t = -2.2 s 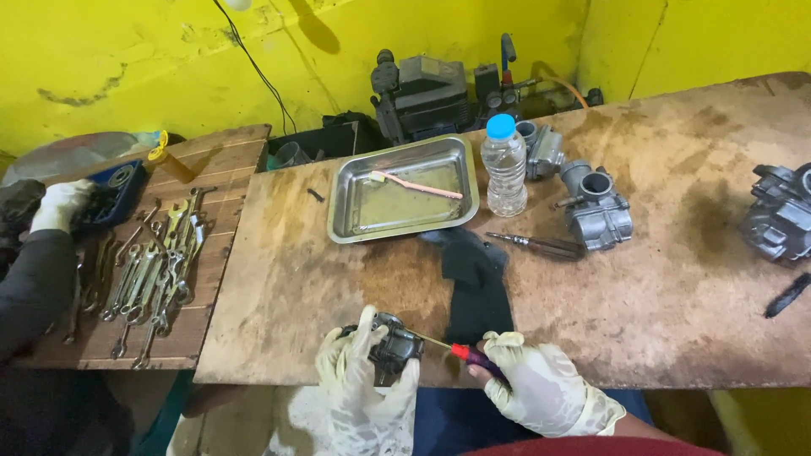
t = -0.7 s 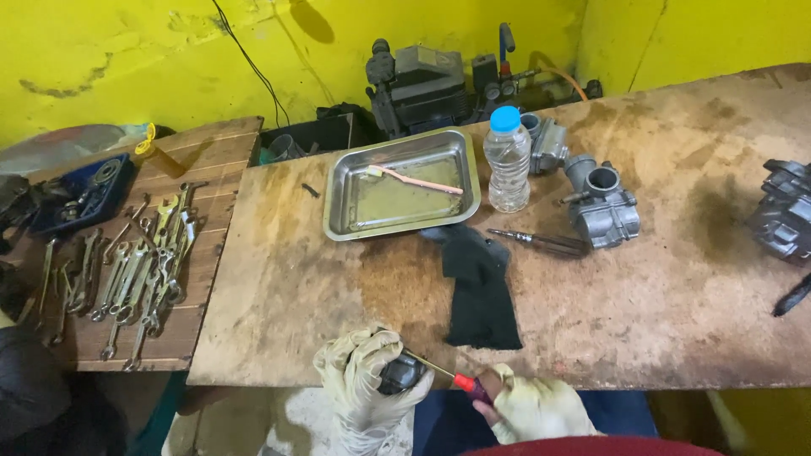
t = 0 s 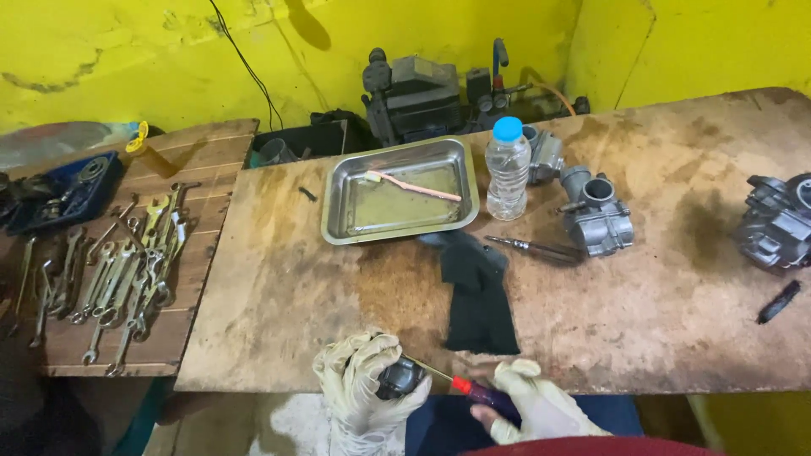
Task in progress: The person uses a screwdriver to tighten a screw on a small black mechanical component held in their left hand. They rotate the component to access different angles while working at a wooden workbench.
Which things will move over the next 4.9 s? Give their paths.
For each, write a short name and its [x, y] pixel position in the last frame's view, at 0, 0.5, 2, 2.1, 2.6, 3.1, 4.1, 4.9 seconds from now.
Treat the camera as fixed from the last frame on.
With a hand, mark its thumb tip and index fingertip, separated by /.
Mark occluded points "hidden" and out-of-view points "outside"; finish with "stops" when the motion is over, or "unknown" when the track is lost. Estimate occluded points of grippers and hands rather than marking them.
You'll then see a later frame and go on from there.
purple and red screwdriver: [474, 390] [464, 380] stops
left hand: [415, 359]/[396, 354] [418, 364]/[388, 343] [418, 370]/[390, 340] [419, 370]/[390, 341] [427, 366]/[400, 332] [418, 363]/[409, 330] [424, 365]/[427, 359] [427, 381]/[398, 353]
right hand: [483, 410]/[491, 383] [479, 405]/[472, 370] [485, 391]/[475, 362] [493, 398]/[484, 368] [490, 404]/[479, 372] [489, 406]/[476, 368] [504, 434]/[495, 377] [495, 394]/[482, 376]

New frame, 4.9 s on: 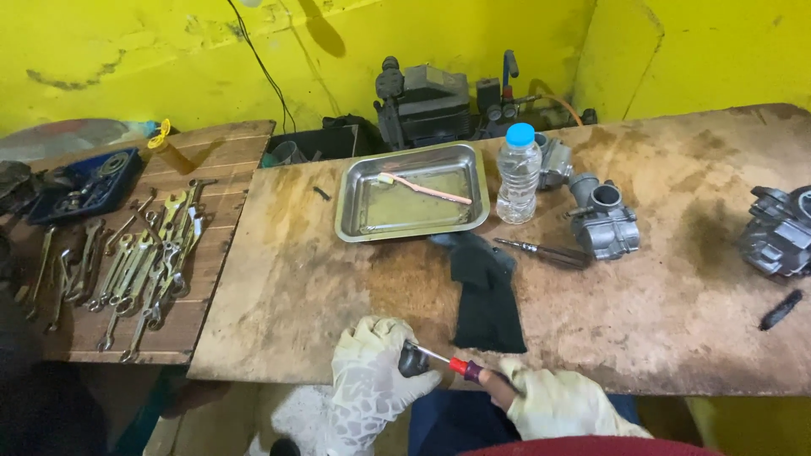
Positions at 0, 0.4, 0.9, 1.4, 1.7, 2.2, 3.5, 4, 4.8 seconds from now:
small black carburetor part: [412, 358] [410, 357] [412, 357] [412, 357] [413, 357] [414, 355] [403, 370] [401, 370] [398, 375]
purple and red screwdriver: [473, 371] [471, 368] [474, 366] [477, 362] [477, 356] [470, 362] [482, 389] [477, 388] [466, 406]
left hand: [435, 374]/[408, 346] [433, 374]/[409, 346] [431, 369]/[407, 342] [431, 368]/[410, 344] [431, 367]/[408, 345] [437, 366]/[415, 341] [410, 405]/[407, 320] [407, 402]/[388, 305] [411, 408]/[365, 293]
right hand: [501, 388]/[490, 370] [497, 378]/[478, 357] [498, 395]/[502, 366] [511, 389]/[506, 355] [492, 377]/[485, 346] [470, 375]/[480, 348] [493, 405]/[522, 402] [487, 407]/[514, 400] [472, 426]/[467, 390]

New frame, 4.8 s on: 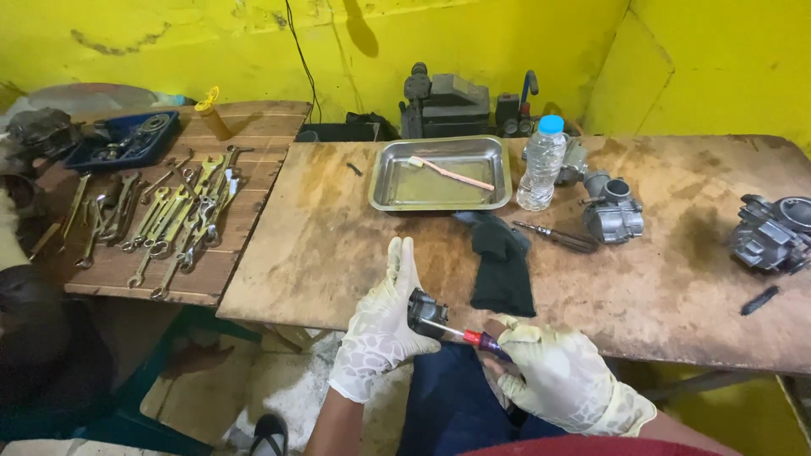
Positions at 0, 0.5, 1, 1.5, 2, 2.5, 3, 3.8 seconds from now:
left hand: [434, 345]/[404, 240] [434, 356]/[434, 259] [438, 340]/[434, 307] stops
right hand: [489, 359]/[487, 329] [510, 354]/[500, 337] [521, 362]/[516, 342] [536, 362]/[547, 342] [528, 370]/[537, 349] [534, 362]/[547, 355] [529, 368]/[543, 358] [528, 368]/[543, 358]

